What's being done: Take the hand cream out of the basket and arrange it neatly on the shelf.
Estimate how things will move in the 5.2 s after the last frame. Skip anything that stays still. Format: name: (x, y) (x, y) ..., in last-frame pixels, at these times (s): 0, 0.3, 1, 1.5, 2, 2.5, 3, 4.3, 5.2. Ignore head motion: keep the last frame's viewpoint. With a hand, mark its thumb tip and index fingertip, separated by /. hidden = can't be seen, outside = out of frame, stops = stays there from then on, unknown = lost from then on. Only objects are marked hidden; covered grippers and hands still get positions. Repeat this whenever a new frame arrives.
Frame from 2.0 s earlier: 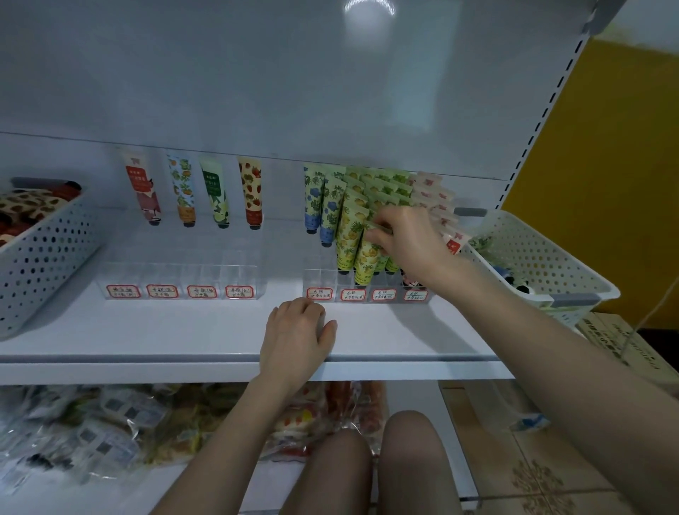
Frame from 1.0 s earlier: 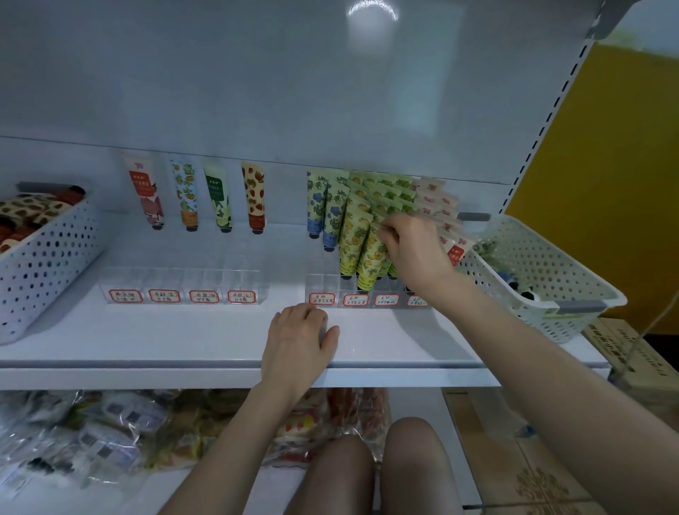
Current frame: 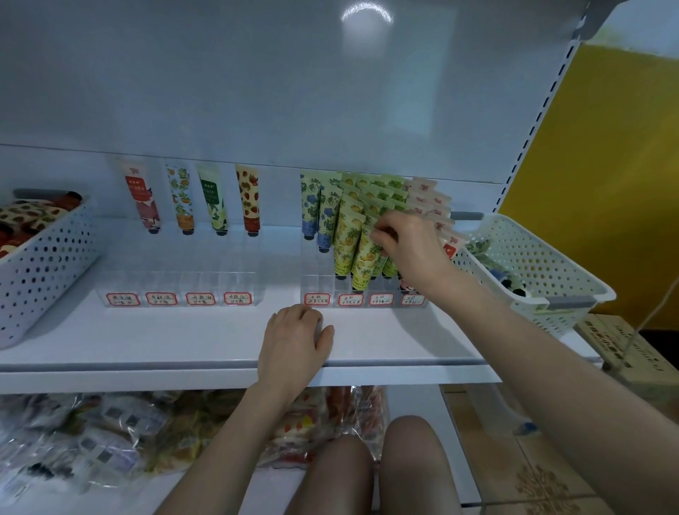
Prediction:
blue floral hand cream tube: hidden hidden hidden hidden hidden hidden hidden (480, 251) (339, 213)
blue floral hand cream tube: hidden hidden hidden hidden hidden hidden hidden (417, 309) (288, 325)
green leaf-print hand cream tube: hidden hidden hidden hidden hidden hidden hidden (391, 358) (268, 381)
left hand: (326, 329)/(316, 331) (326, 336)/(315, 335) (350, 323)/(344, 318) (504, 274)/(485, 269) (484, 256)/(477, 257) (484, 273)/(463, 264) (486, 270)/(471, 266) (456, 288)/(415, 252) (295, 288)/(271, 298)
right hand: (372, 225)/(374, 228) (373, 223)/(373, 230) (399, 206)/(395, 208) (541, 241)/(541, 246) (532, 273)/(539, 275) (512, 291)/(534, 284) (515, 275)/(534, 267) (491, 214)/(501, 224) (360, 178)/(360, 184)

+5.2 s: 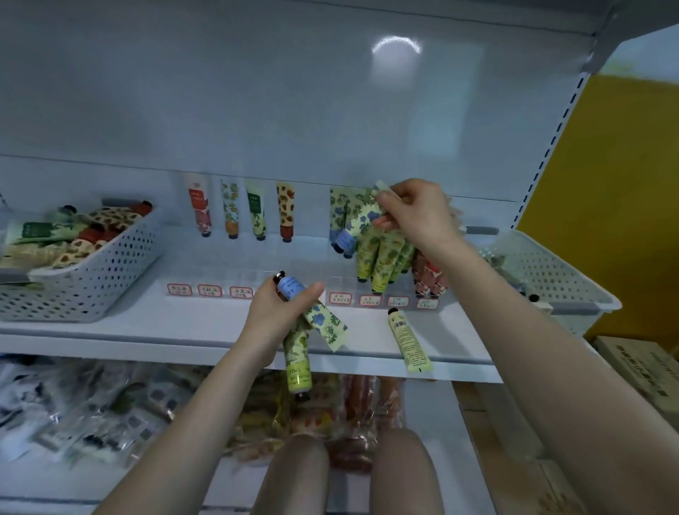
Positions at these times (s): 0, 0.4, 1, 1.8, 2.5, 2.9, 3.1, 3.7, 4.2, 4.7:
blue floral hand cream tube: (361, 220) (338, 216) (337, 227) stops
blue floral hand cream tube: (315, 312) (301, 300) (306, 300) (314, 287) (337, 273) (350, 262) (365, 224) (351, 233) stops
green leaf-print hand cream tube: (297, 357) (294, 341) (296, 336) (303, 325) (303, 321) (303, 332) (314, 321) (300, 309) (308, 303) (309, 296)
left hand: (322, 281)/(302, 289) (297, 270)/(292, 278) (290, 279)/(293, 285) (302, 268)/(301, 271) (318, 245)/(322, 254) (326, 258)/(326, 267) (302, 289)/(305, 279) (288, 284)/(291, 277) (290, 278)/(293, 272) (289, 275)/(294, 272)
right hand: (379, 192)/(380, 197) (344, 191)/(349, 199) (350, 200)/(345, 207) (352, 197)/(343, 200) (355, 241)/(353, 251) (363, 265)/(372, 259) (382, 218)/(390, 232) (350, 215)/(357, 216) (350, 218)/(359, 219) (351, 214)/(357, 208)

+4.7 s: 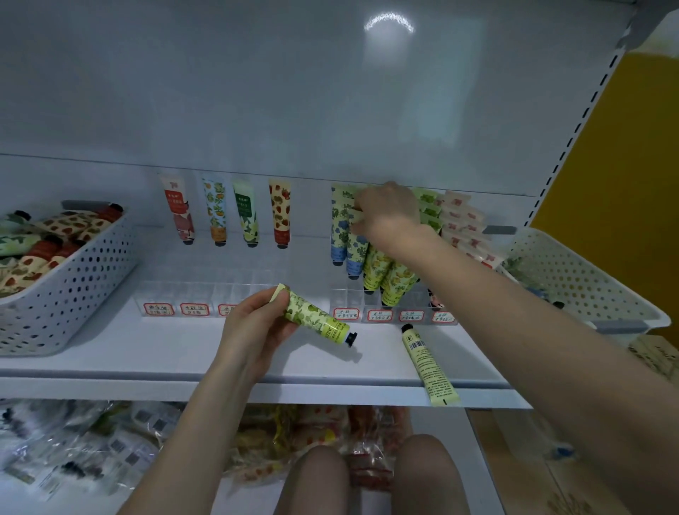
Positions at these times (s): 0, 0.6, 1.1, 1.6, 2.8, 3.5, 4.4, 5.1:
green leaf-print hand cream tube: (312, 316) (324, 277) (355, 309) (471, 275) (430, 260) stops
left hand: (287, 292)/(293, 289) (290, 276)/(291, 275) (333, 267)/(337, 258) (336, 336)/(334, 329) (336, 345)/(334, 340) stops
right hand: (358, 218)/(364, 209) (360, 234)/(359, 250) (342, 309)/(343, 294) (486, 240)/(493, 256) (444, 224)/(444, 238) (444, 226)/(447, 234) (444, 232)/(440, 230) (423, 231)/(430, 229)

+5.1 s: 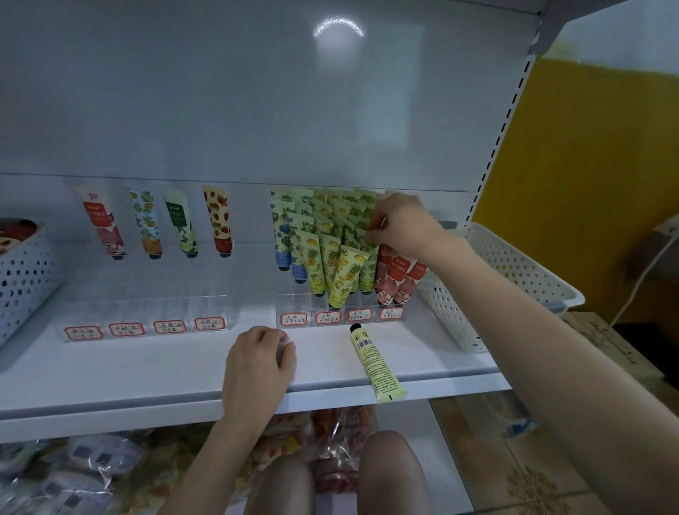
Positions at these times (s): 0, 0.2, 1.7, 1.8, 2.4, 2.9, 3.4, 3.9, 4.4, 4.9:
yellow pineapple-print hand cream tube: (346, 276) (346, 276) (346, 276) (346, 276) (346, 276) (346, 276) (346, 276) (346, 276) (331, 274) (335, 275)
green leaf-print hand cream tube: (369, 262) (369, 261) (371, 264) (371, 265) (369, 265) (369, 265) (370, 264) (371, 262) (368, 276) (368, 276)
right hand: (363, 231)/(371, 228) (378, 228)/(381, 225) (366, 226)/(369, 225) (360, 230)/(367, 229) (361, 224)/(360, 226) (348, 227)/(356, 230) (360, 226)/(366, 230) (360, 215)/(363, 220) (332, 231)/(336, 236) (346, 232)/(356, 245)

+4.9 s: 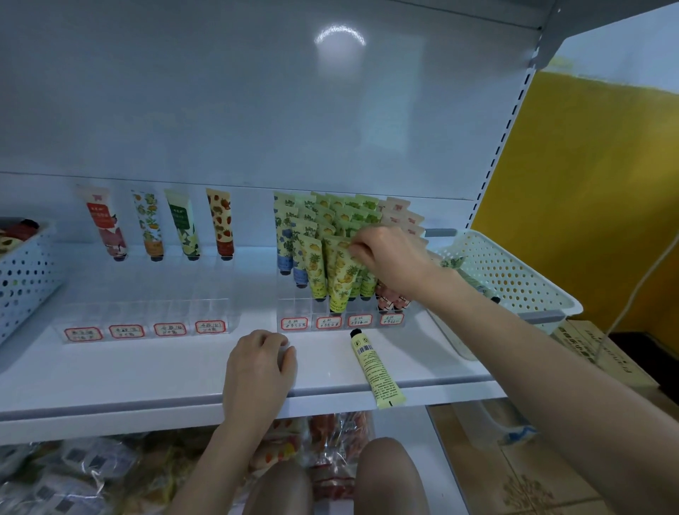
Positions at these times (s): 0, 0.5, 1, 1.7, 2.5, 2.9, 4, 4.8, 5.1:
left hand: (286, 361)/(282, 353) (285, 359)/(283, 351) (287, 361)/(282, 353) (332, 320)/(309, 296) (343, 291)/(327, 273) (341, 291)/(328, 275) (345, 290)/(331, 271) (322, 276)/(316, 261) (321, 278)/(315, 263)
right hand: (349, 238)/(358, 251) (335, 241)/(351, 252) (332, 235)/(340, 240) (345, 237)/(348, 244) (322, 206)/(322, 209) (327, 225)/(342, 236) (337, 239)/(346, 244) (341, 250)/(350, 250) (335, 250)/(344, 247)

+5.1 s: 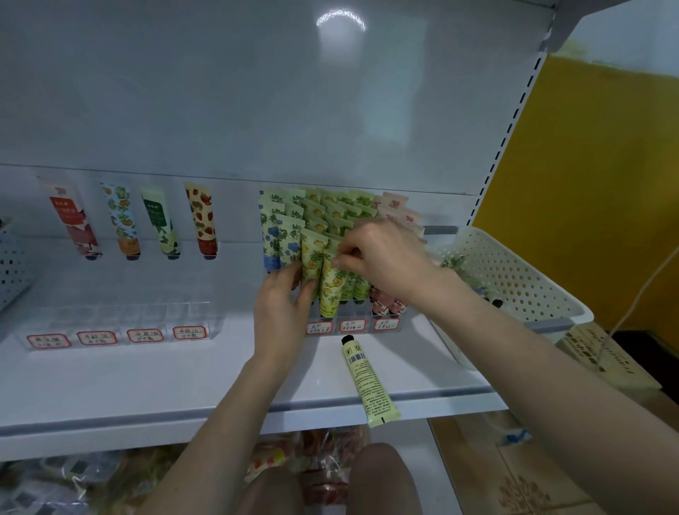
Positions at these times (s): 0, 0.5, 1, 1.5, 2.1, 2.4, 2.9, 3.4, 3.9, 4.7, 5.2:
green leaf-print hand cream tube: (368, 381) (368, 381) (368, 381) (360, 372) (388, 321) (396, 290) (370, 287) (369, 285) (370, 284) (368, 274) (368, 274)
left hand: (310, 280)/(304, 264) (303, 288)/(297, 269) (330, 345)/(325, 337) (319, 391)/(298, 376) (323, 379)/(299, 374) (320, 386)/(300, 373) (321, 386)/(301, 374) (321, 386)/(302, 375) (322, 385)/(300, 377) (402, 340)/(384, 334) (493, 309)/(482, 295)
right hand: (324, 252)/(335, 248) (320, 256)/(332, 250) (356, 251)/(359, 249) (374, 418)/(359, 373) (396, 296)/(398, 303) (405, 262)/(413, 274) (368, 265)/(387, 276) (366, 263)/(381, 264) (362, 264)/(375, 251) (461, 245)/(461, 245) (514, 318)/(515, 310)

